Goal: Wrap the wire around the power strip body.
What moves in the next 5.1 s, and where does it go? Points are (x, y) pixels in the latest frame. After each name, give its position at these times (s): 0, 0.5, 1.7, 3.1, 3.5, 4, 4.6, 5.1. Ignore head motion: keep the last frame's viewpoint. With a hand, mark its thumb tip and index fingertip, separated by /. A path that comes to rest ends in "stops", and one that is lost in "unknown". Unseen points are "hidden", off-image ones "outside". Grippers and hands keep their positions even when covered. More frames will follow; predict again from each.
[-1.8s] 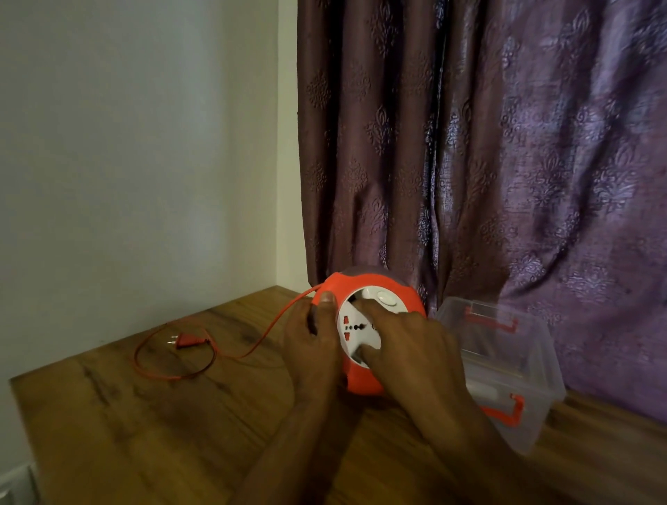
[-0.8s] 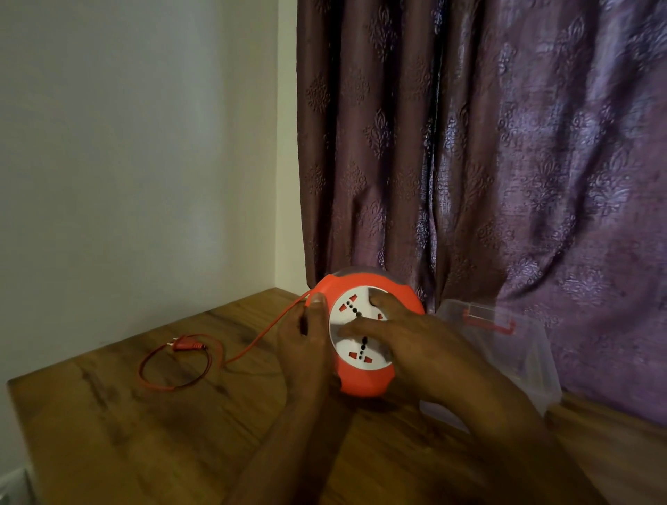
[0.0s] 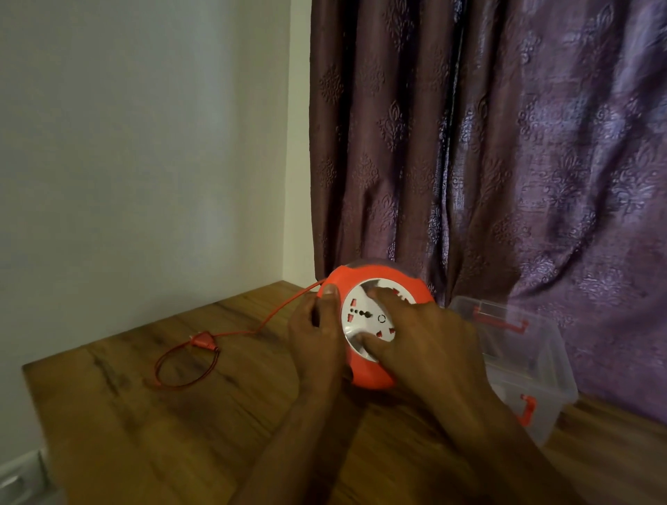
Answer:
right hand: (352, 331)/(369, 276) (364, 317)/(403, 288) (372, 340)/(355, 293) (362, 340)/(346, 289) (368, 330)/(350, 290) (352, 322)/(380, 275) (373, 327)/(364, 277) (365, 338)/(352, 287)

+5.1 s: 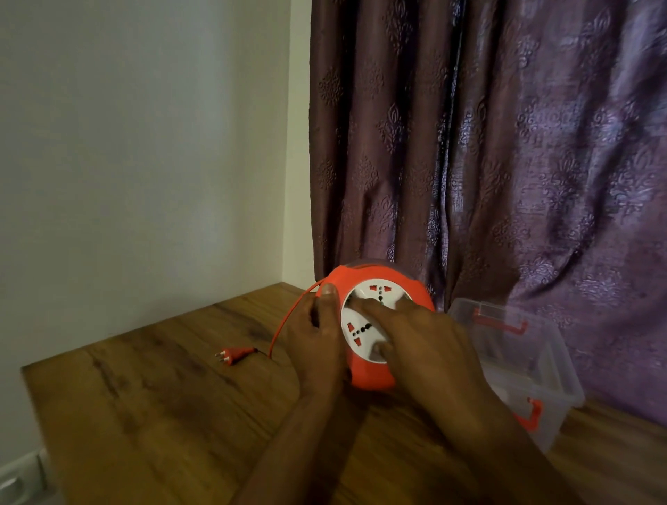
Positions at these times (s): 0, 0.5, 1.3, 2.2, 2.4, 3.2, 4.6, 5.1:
left hand: (325, 285)/(340, 296) (331, 286)/(345, 303) (321, 288)/(339, 299) (321, 287)/(338, 300) (322, 287)/(338, 299) (345, 288)/(352, 301) (318, 284)/(331, 290) (322, 283)/(322, 281)
right hand: (365, 339)/(352, 288) (352, 328)/(381, 281) (376, 333)/(355, 289) (365, 346)/(359, 287) (358, 342)/(364, 283) (358, 327)/(395, 295) (368, 341)/(351, 290) (365, 339)/(359, 286)

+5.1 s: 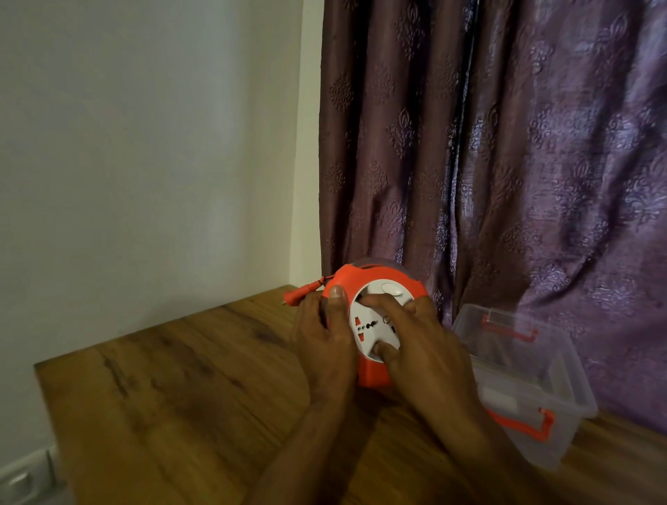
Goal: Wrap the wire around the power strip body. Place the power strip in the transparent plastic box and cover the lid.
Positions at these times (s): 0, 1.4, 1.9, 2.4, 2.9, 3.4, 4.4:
orange and white round power strip with cord: (380, 322) (392, 308) (391, 315) (412, 310) (416, 315) (413, 326) (297, 438)
left hand: (331, 287)/(331, 286) (345, 282)/(345, 271) (319, 284)/(332, 285) (353, 281)/(355, 279) (362, 287)/(354, 283) (366, 288)/(348, 282) (253, 399)/(249, 414)
right hand: (373, 344)/(367, 291) (373, 331)/(387, 283) (372, 333)/(383, 287) (383, 327)/(400, 282) (383, 326)/(408, 287) (383, 329)/(410, 296) (308, 413)/(302, 379)

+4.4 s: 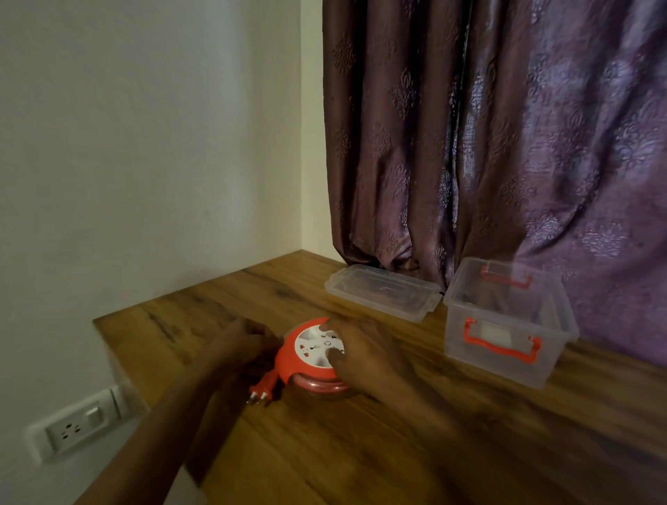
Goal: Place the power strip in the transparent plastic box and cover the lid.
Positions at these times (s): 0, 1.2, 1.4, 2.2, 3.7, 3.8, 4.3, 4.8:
orange and white round power strip with cord: (320, 354) (345, 367) (345, 367) (345, 367) (345, 367) (345, 367) (346, 362) (351, 348)
transparent plastic box with red handles: (505, 321) (484, 372) (460, 400) (420, 434) (429, 437) stops
left hand: (279, 338)/(277, 350) (432, 379)/(453, 358) (403, 416)/(430, 390) (333, 467)/(358, 432) (300, 341)/(291, 339) (313, 337)/(297, 342) (341, 343)/(308, 330) (347, 332)/(323, 303)
right hand: (327, 345)/(320, 320) (537, 306)/(525, 287) (532, 312)/(510, 308) (496, 326)/(485, 327) (400, 310)/(390, 283) (400, 311)/(390, 283) (391, 315)/(381, 289) (398, 310)/(386, 279)

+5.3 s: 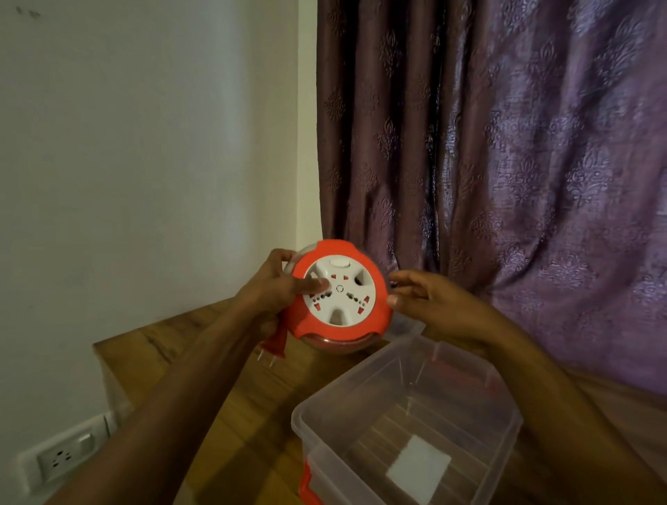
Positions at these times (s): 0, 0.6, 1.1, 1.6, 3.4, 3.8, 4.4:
orange and white round power strip with cord: (339, 293) (472, 328) (463, 391) (455, 449) (401, 406) stops
transparent plastic lid: (396, 323) (396, 323) (396, 323) (396, 323) (396, 323) (382, 314) (360, 337)
left hand: (330, 283)/(306, 260) (429, 309)/(395, 283) (418, 352)/(393, 321) (437, 397)/(420, 356) unknown
right hand: (385, 299)/(384, 273) (486, 277)/(470, 276) (444, 331)/(433, 319) (434, 363)/(428, 361) (431, 337)/(413, 327) (426, 337)/(407, 326) (403, 349)/(385, 339)

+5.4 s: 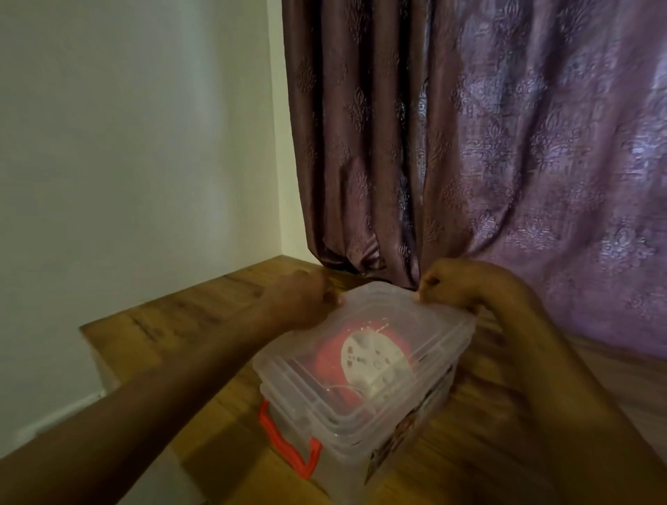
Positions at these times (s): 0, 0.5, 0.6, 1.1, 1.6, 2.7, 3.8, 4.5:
orange and white round power strip with cord: (367, 367) (367, 367) (367, 367) (367, 367) (367, 367) (367, 367) (367, 367) (348, 326)
transparent plastic box with red handles: (361, 398) (361, 398) (361, 398) (361, 398) (361, 398) (361, 398) (353, 374) (345, 342)
transparent plastic lid: (365, 355) (356, 364) (351, 361) (344, 357) (340, 352) (336, 346) (336, 347) (341, 309)
left hand: (341, 291)/(329, 299) (327, 301)/(318, 308) (323, 297)/(313, 303) (328, 284)/(326, 296) (310, 397)/(306, 354) (303, 395)/(312, 349) (351, 364)/(336, 370) (284, 290)/(296, 284)
right hand: (414, 298)/(421, 302) (397, 302)/(407, 313) (390, 300)/(401, 313) (379, 290)/(388, 294) (385, 285)/(397, 296) (388, 282)/(395, 286) (383, 283)/(387, 290) (395, 298)/(385, 285)

